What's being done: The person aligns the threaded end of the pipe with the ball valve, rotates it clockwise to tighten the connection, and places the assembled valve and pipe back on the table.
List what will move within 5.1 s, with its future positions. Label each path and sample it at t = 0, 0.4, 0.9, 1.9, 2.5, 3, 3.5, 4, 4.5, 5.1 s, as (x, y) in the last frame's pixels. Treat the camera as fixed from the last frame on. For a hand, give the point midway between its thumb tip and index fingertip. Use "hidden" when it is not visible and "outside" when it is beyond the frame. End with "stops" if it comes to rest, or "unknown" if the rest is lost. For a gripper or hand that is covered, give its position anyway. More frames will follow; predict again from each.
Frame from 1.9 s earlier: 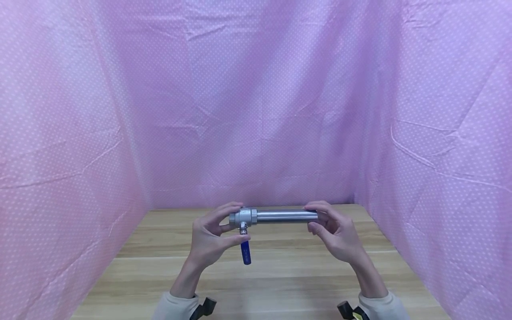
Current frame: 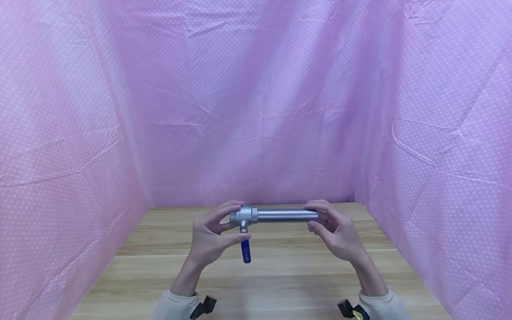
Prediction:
steel ball valve with blue handle: (244, 217) (244, 218) (244, 218) (245, 219) (245, 219) (245, 219) (245, 220) (244, 220) (246, 225) (249, 236)
threaded steel pipe: (287, 215) (288, 216) (287, 216) (287, 216) (287, 216) (288, 216) (288, 217) (284, 217) (282, 222) (281, 233)
left hand: (241, 225) (241, 226) (241, 226) (241, 226) (242, 226) (242, 226) (243, 227) (241, 225) (246, 227) (248, 236)
right hand: (307, 219) (309, 218) (307, 220) (307, 220) (307, 219) (307, 219) (308, 219) (302, 221) (297, 226) (294, 236)

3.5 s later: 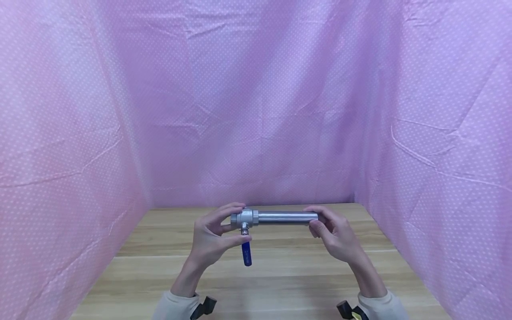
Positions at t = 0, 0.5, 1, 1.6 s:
steel ball valve with blue handle: (245, 220) (244, 220) (246, 226) (249, 237)
threaded steel pipe: (288, 218) (284, 217) (282, 223) (280, 234)
left hand: (242, 228) (241, 225) (246, 228) (248, 237)
right hand: (307, 220) (302, 222) (296, 226) (294, 237)

